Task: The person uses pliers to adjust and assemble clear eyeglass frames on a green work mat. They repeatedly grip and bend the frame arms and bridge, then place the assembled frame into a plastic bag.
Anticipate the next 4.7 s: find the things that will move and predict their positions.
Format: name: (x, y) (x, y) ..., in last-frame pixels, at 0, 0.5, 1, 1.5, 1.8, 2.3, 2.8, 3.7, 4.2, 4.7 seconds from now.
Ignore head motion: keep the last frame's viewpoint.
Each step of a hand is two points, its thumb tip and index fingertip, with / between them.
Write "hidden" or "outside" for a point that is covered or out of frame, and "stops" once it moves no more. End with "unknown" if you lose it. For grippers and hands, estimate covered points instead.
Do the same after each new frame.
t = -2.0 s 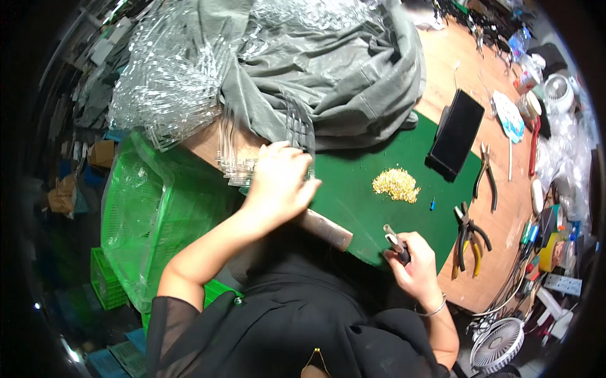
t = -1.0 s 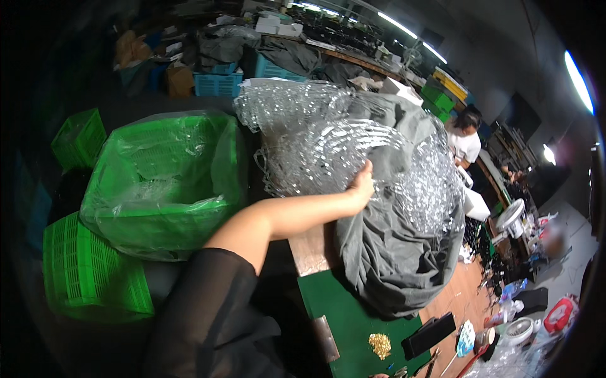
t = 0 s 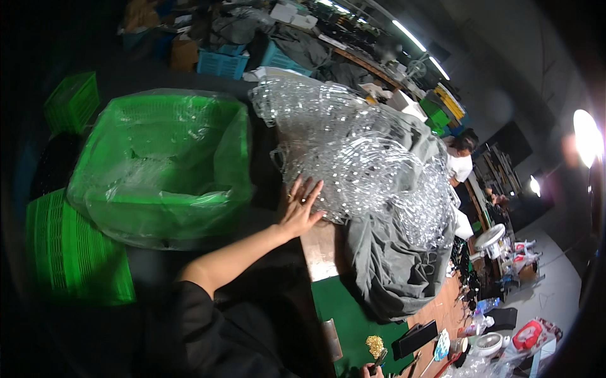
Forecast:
black-handled flat-jaw pliers: (378, 362) (378, 371) outside outside outside outside (351, 349) (360, 349) (375, 355) outside
clear eyeglass frame: hidden hidden hidden (378, 190) (407, 247) (391, 254) (405, 309) (359, 335) (361, 343) (359, 350)
left hand: (325, 213)/(322, 182) (333, 197)/(330, 178) (400, 262)/(416, 249) (372, 206)/(372, 200) (412, 241)/(409, 239) (392, 264)/(385, 261) (399, 300)/(397, 300) (353, 375)/(371, 342) (360, 377)/(373, 345) outside/(375, 360)
right hand: (356, 368)/(358, 364) (360, 372)/(364, 368) outside outside outside outside (354, 361)/(367, 347) (357, 355)/(365, 354) (366, 355)/(370, 356) (369, 373)/(377, 372)

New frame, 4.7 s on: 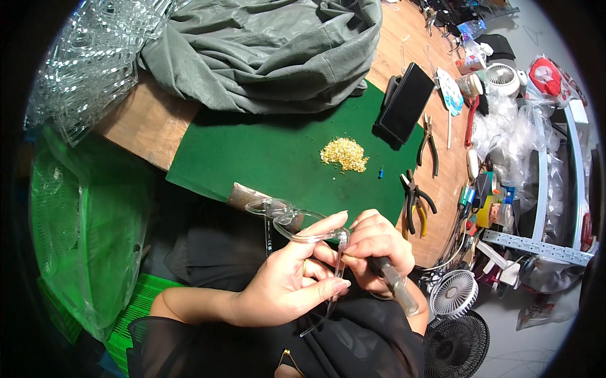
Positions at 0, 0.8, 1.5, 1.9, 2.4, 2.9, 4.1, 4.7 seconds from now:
black-handled flat-jaw pliers: (392, 279) (391, 279) (394, 275) (385, 287) (388, 287) (351, 271) (348, 226) (331, 173)
clear eyeglass frame: (294, 221) (291, 220) (293, 222) (288, 222) (288, 222) (287, 224) (286, 228) (257, 203)
left hand: (341, 287)/(338, 214) (335, 294)/(339, 222) (326, 296)/(334, 227) (326, 296)/(335, 229) (325, 300)/(337, 234) (317, 295)/(323, 229) (320, 288)/(323, 221) (307, 269)/(299, 202)
right hand: (336, 256)/(349, 250) (335, 265)/(343, 256) (340, 274)/(348, 257) (332, 274)/(342, 263) (330, 275)/(342, 263) (338, 290)/(335, 278) (345, 240)/(349, 219) (337, 186)/(341, 177)

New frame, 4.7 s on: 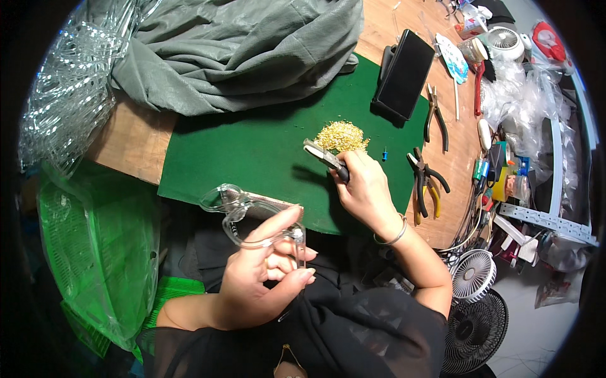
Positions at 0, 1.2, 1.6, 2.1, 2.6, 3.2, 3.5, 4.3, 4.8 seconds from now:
black-handled flat-jaw pliers: (329, 161) (401, 284) (387, 298) (396, 294) (406, 280) (352, 278) (349, 275) stops
clear eyeglass frame: (244, 211) (287, 232) (283, 232) (285, 233) (282, 234) (280, 235) (281, 235) (291, 243) (291, 240)
left hand: (306, 274)/(289, 205) (335, 302)/(337, 232) (332, 304)/(337, 237) (332, 305)/(336, 235) (320, 304)/(326, 233) (321, 303)/(325, 231) (324, 302)/(326, 233) (321, 300)/(323, 229) (328, 298)/(328, 233)
right hand: (338, 174)/(340, 163) (331, 278)/(346, 265) (325, 274)/(343, 267) (328, 282)/(343, 269) (354, 278)/(355, 255) (338, 302)/(346, 287) (337, 294)/(359, 284) (344, 305)/(347, 292) (342, 290)/(362, 281)

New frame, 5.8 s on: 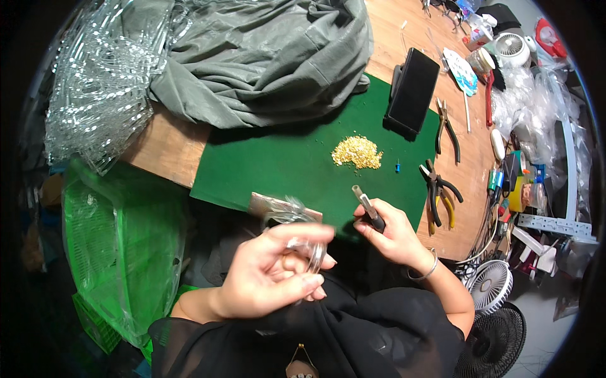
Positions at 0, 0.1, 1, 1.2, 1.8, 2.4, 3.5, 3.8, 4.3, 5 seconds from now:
black-handled flat-jaw pliers: (369, 210) (363, 214) (356, 176) (355, 168) (381, 292) (391, 295) (359, 264) (357, 266) (372, 260) (356, 254)
clear eyeglass frame: (294, 227) (274, 195) (298, 152) (295, 155) (324, 176) (329, 181) (335, 196) (347, 209) (376, 223) (349, 204)
left hand: (315, 281)/(320, 218) (310, 283)/(318, 251) (312, 233)/(287, 178) (312, 240)/(245, 151) (332, 262)/(296, 179) (331, 267)/(299, 184) (343, 296)/(299, 197) (347, 291)/(315, 212) (344, 275)/(349, 246) (344, 279)/(317, 211)
right hand: (356, 229)/(360, 215) (353, 231)/(357, 217) (361, 188)/(363, 177) (355, 181)/(364, 177) (334, 257)/(344, 253) (331, 268)/(341, 261) (370, 266)/(355, 238) (373, 259)/(358, 237) (367, 246)/(365, 234) (369, 245)/(357, 222)

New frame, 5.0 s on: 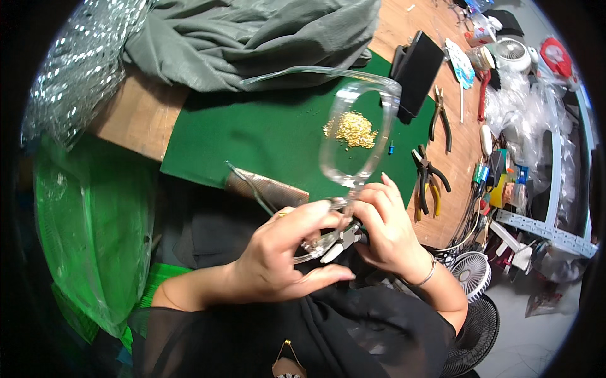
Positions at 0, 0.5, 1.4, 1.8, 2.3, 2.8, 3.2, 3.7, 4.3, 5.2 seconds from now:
black-handled flat-jaw pliers: (347, 241) (362, 155) (395, 274) (396, 277) (394, 277) (368, 241) (354, 249) (367, 249) (350, 246) (336, 186)
clear eyeglass frame: (350, 189) (285, 149) (338, 168) (341, 170) (347, 172) (348, 184) (353, 190) (391, 218) (371, 203) (240, 86)
left hand: (336, 270)/(319, 198) (301, 242)/(238, 153) (334, 258)/(308, 180) (333, 257)/(311, 179) (330, 258)/(317, 180) (348, 289)/(306, 189) (347, 281)/(322, 198) (346, 270)/(344, 242) (346, 270)/(344, 225) (174, 178)/(209, 87)
right hand: (359, 231)/(350, 207) (356, 168)/(362, 158) (334, 254)/(346, 246) (332, 256)/(345, 249) (331, 261)/(344, 250) (364, 244)/(358, 219) (361, 250)/(352, 224) (365, 239)/(358, 229) (358, 240)/(352, 211) (351, 196)/(347, 161)

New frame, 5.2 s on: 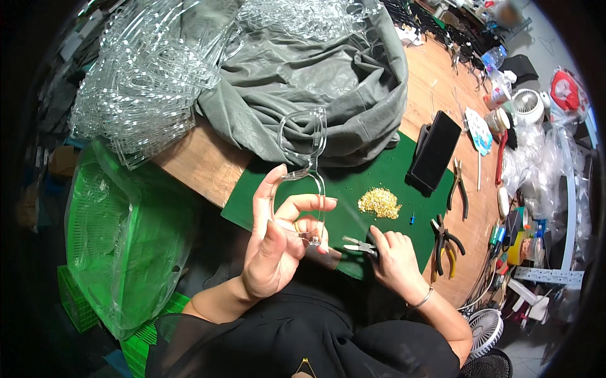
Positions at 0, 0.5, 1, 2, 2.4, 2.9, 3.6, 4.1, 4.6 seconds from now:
black-handled flat-jaw pliers: (365, 248) (370, 244) (373, 218) (413, 294) (410, 309) (412, 309) (409, 277) (379, 302) (377, 298)
clear eyeglass frame: (308, 170) (292, 187) (311, 223) (344, 302) (345, 300) (347, 299) (337, 305) stops
left hand: (265, 224)/(281, 163) (318, 262)/(267, 178) (316, 298)/(292, 202) (357, 307)/(371, 273) (353, 313)/(368, 276) (351, 317)/(367, 282) (349, 318)/(363, 282) (347, 314)/(354, 287) (350, 316)/(356, 289)
right hand: (376, 257)/(375, 227) (379, 253)/(384, 226) (375, 230)/(382, 226) (378, 273)/(388, 271) (366, 277)/(375, 273) (362, 288)/(373, 279) (378, 297)/(378, 283) (368, 321)/(368, 313) (366, 315)/(379, 315)

